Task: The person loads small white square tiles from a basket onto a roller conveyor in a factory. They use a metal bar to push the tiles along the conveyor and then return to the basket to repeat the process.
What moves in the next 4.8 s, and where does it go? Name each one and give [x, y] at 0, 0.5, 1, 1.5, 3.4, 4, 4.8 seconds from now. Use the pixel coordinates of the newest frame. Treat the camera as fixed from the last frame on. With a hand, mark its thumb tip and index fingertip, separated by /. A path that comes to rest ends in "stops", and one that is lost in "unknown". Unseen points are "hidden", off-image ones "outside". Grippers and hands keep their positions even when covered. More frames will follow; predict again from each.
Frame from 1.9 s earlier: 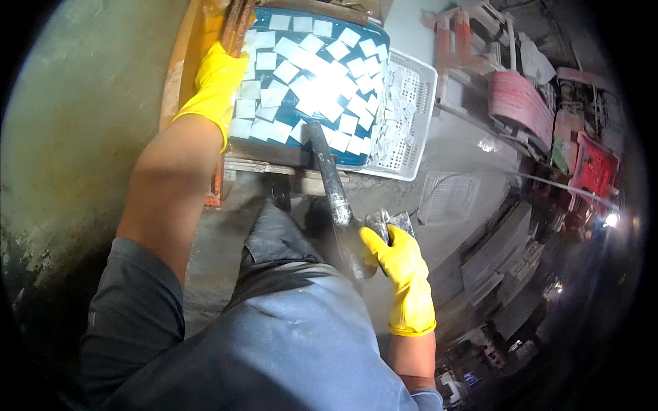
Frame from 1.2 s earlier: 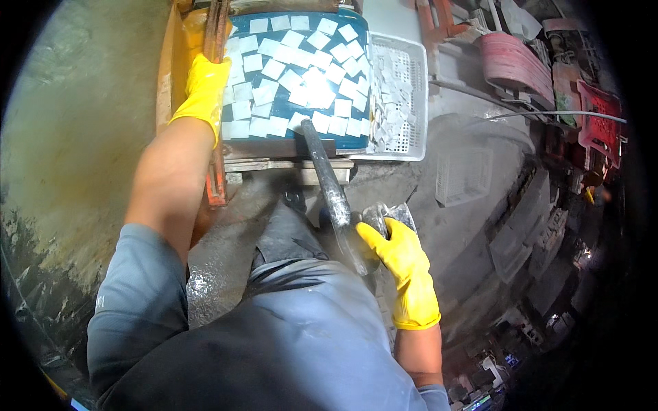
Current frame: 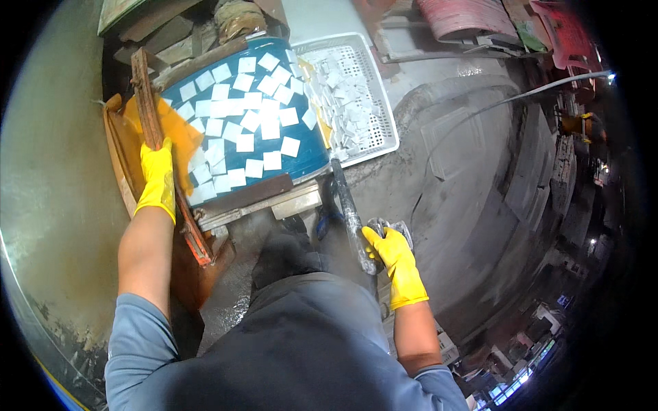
dark handheld air blower with long nozzle: [360, 234] [361, 202] [341, 149] [351, 182] [342, 151] [354, 145] [343, 103]
left hand: [169, 138]/[155, 139] [165, 145]/[150, 145] [164, 149]/[149, 148] [162, 151]/[147, 147] [154, 157]/[139, 155] [152, 163]/[137, 161] [164, 159]/[147, 158]
right hand: [366, 230]/[371, 239] [363, 200]/[376, 204] [341, 145]/[353, 160] [356, 188]/[367, 203] [346, 145]/[359, 148] [358, 139]/[364, 150] [349, 113]/[355, 113]

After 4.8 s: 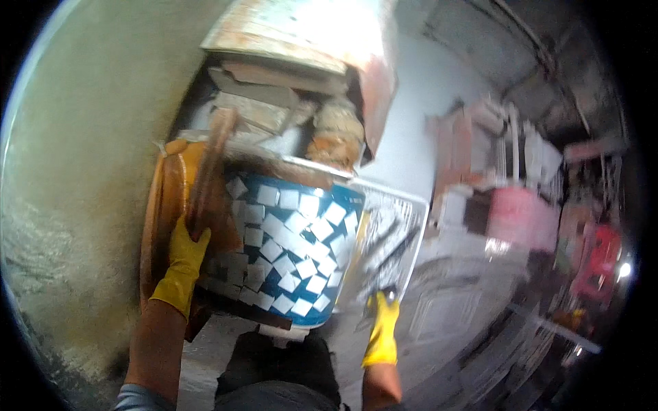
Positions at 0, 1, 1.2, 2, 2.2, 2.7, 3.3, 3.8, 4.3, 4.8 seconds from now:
dark handheld air blower with long nozzle: [382, 283] outside outside outside outside outside hidden hidden hidden hidden
left hand: [205, 231]/[188, 213] [211, 233]/[190, 215] [212, 233]/[192, 216] [240, 286]/[217, 261] [242, 341]/[233, 321] [225, 379]/[220, 377] [194, 396]/[196, 395] [158, 378]/[162, 379] [114, 349]/[117, 350] [103, 340]/[107, 342]
right hand: [380, 291]/[384, 289] outside [297, 76]/[291, 79] [306, 381]/[309, 372] [328, 366]/[329, 362] [271, 346]/[270, 334] [85, 329]/[71, 314] [64, 269]/[52, 250] [44, 247]/[36, 229] [39, 238]/[39, 226]

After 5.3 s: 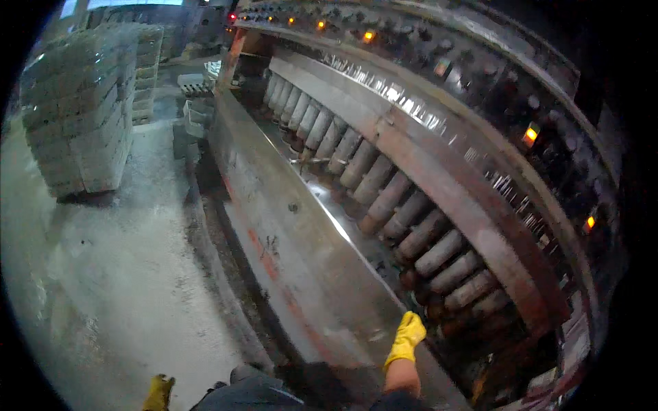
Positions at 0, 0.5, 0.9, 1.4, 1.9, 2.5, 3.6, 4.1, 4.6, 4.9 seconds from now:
left hand: [174, 380]/[163, 377] [139, 337]/[132, 334] [133, 305]/[128, 305] [116, 266]/[110, 268] [127, 208]/[123, 209] [143, 168]/[141, 168] [231, 108]/[231, 106] stops
right hand: [408, 311]/[409, 318] [381, 283]/[387, 286] [303, 209]/[318, 202] [292, 195]/[314, 186] [264, 162]/[275, 167] [250, 142]/[256, 150] [278, 161]/[280, 171] stops

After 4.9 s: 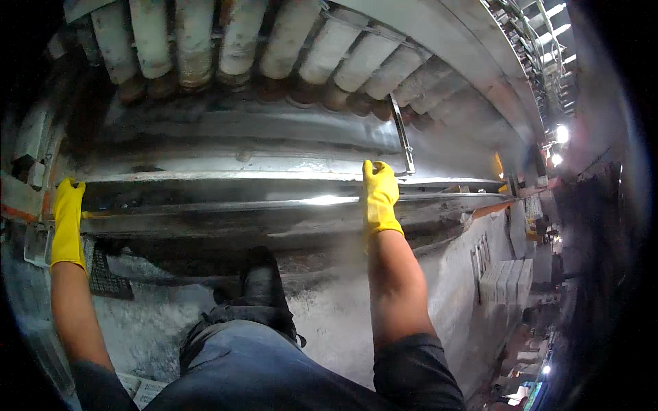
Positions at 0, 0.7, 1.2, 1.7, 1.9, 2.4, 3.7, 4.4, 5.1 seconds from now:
left hand: [81, 178]/[73, 176] [81, 180]/[72, 177] [79, 169]/[71, 165] [83, 161]/[73, 159] [84, 161]/[75, 159] [78, 178]/[68, 176] [88, 177]/[77, 175] stops
right hand: [369, 164]/[380, 167] [367, 164]/[378, 166] [362, 164]/[373, 167] [359, 158]/[362, 160] [361, 158]/[363, 162] [363, 164]/[372, 165] [372, 164]/[381, 168] stops

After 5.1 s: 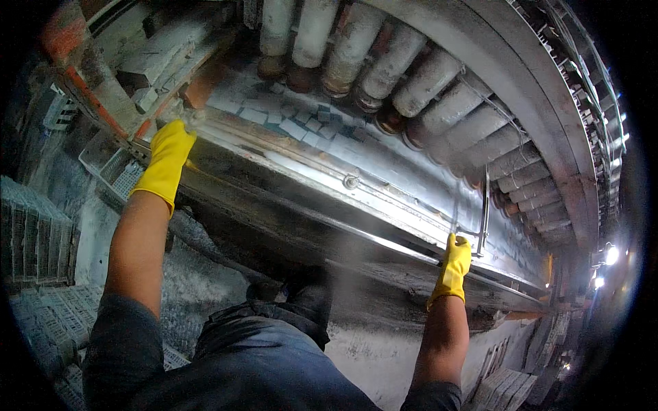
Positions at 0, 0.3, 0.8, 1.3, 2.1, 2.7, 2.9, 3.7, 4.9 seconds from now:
left hand: [192, 133]/[179, 126] [193, 132]/[181, 127] [191, 131]/[178, 123] [179, 125]/[171, 115] [182, 113]/[174, 103] [176, 115]/[170, 106] [175, 114]/[169, 106] [182, 120]/[177, 116] [193, 133]/[180, 127]

